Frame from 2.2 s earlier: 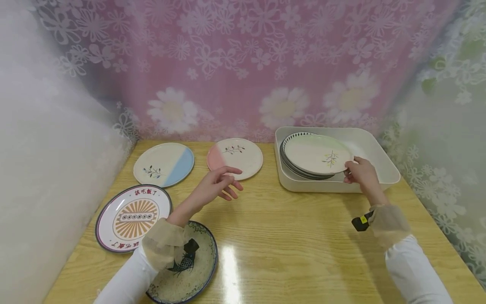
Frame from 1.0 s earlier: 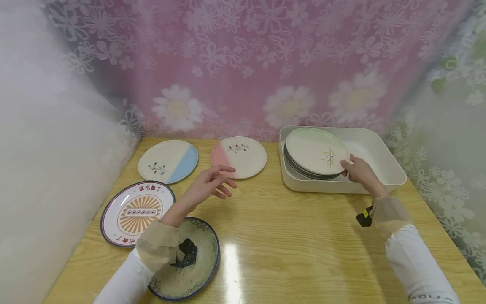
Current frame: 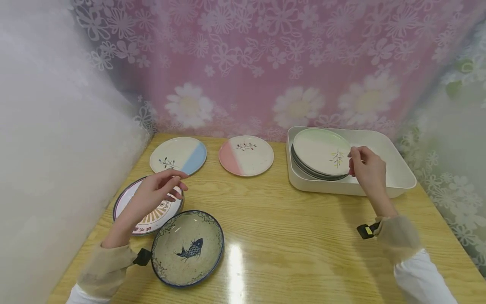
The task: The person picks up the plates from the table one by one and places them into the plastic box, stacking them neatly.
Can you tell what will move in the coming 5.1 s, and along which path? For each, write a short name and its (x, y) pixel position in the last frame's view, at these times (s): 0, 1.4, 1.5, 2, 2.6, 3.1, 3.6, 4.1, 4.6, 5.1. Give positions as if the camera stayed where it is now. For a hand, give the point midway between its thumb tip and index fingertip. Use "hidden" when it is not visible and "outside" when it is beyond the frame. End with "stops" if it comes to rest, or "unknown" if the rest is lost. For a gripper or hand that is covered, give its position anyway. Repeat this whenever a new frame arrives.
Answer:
blue-rimmed fish pattern dish: (188, 248) (188, 248) (189, 248) (200, 237) (234, 191) (257, 199) (262, 198) (267, 198) (275, 192) (292, 175)
left hand: (190, 178) (169, 243) (169, 243) (178, 234) (213, 191) (235, 196) (241, 194) (245, 193) (252, 188) (250, 186)
right hand: (354, 153) (291, 190) (291, 191) (290, 194) (279, 184) (289, 195) (294, 195) (298, 194) (306, 188) (323, 173)

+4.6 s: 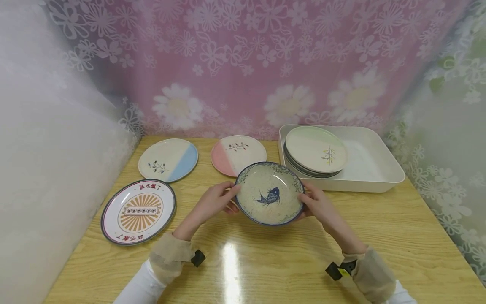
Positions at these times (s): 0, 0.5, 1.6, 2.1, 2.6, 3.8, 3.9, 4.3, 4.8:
blue-rimmed fish pattern dish: (270, 193) (286, 175) (318, 145) (315, 146) stops
left hand: (246, 190) (245, 188) (240, 192) (238, 192) (239, 193) (235, 192) (233, 191) (210, 181) (148, 173)
right hand: (300, 187) (317, 172) (342, 152) (339, 153) (341, 150) (343, 148) (343, 148) (338, 150) (316, 154)

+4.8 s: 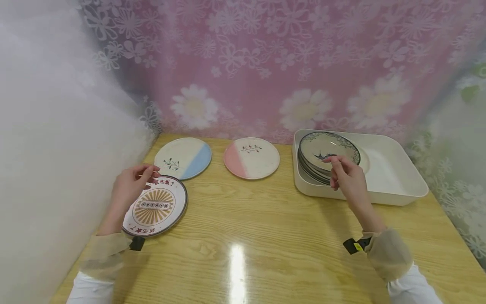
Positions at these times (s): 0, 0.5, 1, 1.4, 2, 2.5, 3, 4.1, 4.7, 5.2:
white plate with orange sunburst: (154, 205) (154, 205) (153, 206) (157, 202) (206, 183) (258, 179) (269, 185) (322, 144) (336, 147) (335, 151)
left hand: (163, 169) (129, 195) (129, 206) (134, 202) (182, 175) (231, 166) (243, 170) (248, 167) (245, 173) (245, 175)
right hand: (332, 160) (309, 174) (301, 182) (297, 186) (289, 181) (295, 173) (306, 182) (359, 149) (370, 152) (369, 157)

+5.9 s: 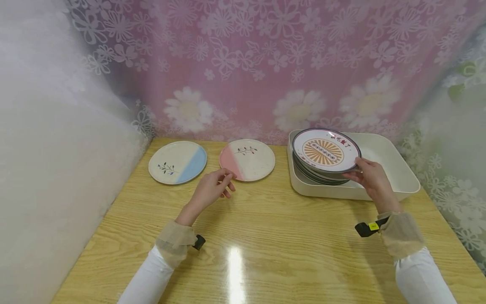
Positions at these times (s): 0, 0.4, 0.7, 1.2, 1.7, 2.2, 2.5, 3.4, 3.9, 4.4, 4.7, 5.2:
blue and cream plate: (178, 162) (178, 162) (178, 162) (178, 162) (178, 162) (176, 162) (176, 161) (173, 163) (187, 155) (235, 169) (254, 188) (262, 199)
left hand: (240, 178) (239, 178) (231, 172) (182, 158) (154, 171) (153, 174) (154, 173) (153, 168) (164, 159) (206, 161) (224, 177) (232, 187)
right hand: (359, 158) (362, 157) (368, 159) (364, 159) (347, 164) (337, 170) (330, 175) (316, 186) (306, 185) (296, 176) (297, 186) (300, 197)

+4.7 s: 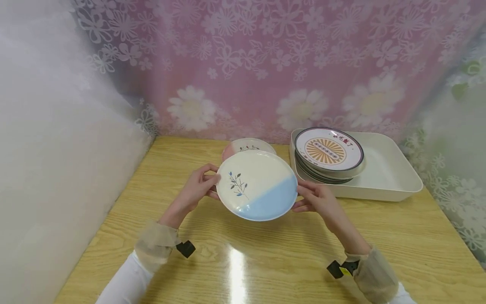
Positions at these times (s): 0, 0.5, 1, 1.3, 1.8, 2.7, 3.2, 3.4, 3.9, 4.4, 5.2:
blue and cream plate: (257, 185) (264, 196) (274, 192) (282, 185) (308, 154) (335, 146) (335, 148) (335, 148) (335, 147) (335, 147) (331, 146)
left hand: (227, 175) (235, 185) (243, 182) (247, 174) (244, 180) (241, 182) (241, 182) (241, 182) (241, 183) (242, 182) (242, 177)
right hand: (299, 184) (302, 195) (314, 191) (323, 182) (350, 159) (372, 153) stops

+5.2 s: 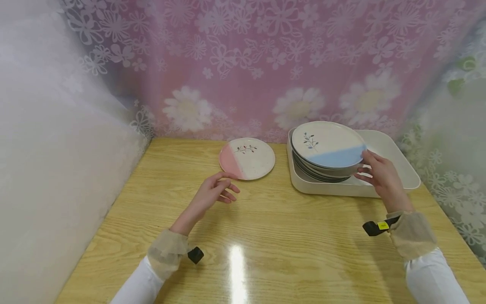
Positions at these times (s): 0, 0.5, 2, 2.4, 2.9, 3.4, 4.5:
pink and cream plate: (247, 159) (247, 159) (250, 157) (250, 157) (250, 156) (244, 155) (276, 195)
left hand: (240, 178) (230, 160) (225, 164) (225, 161) (227, 154) (220, 152) (243, 184)
right hand: (366, 152) (379, 146) (335, 177) (327, 182) (324, 186) (319, 185) (313, 194)

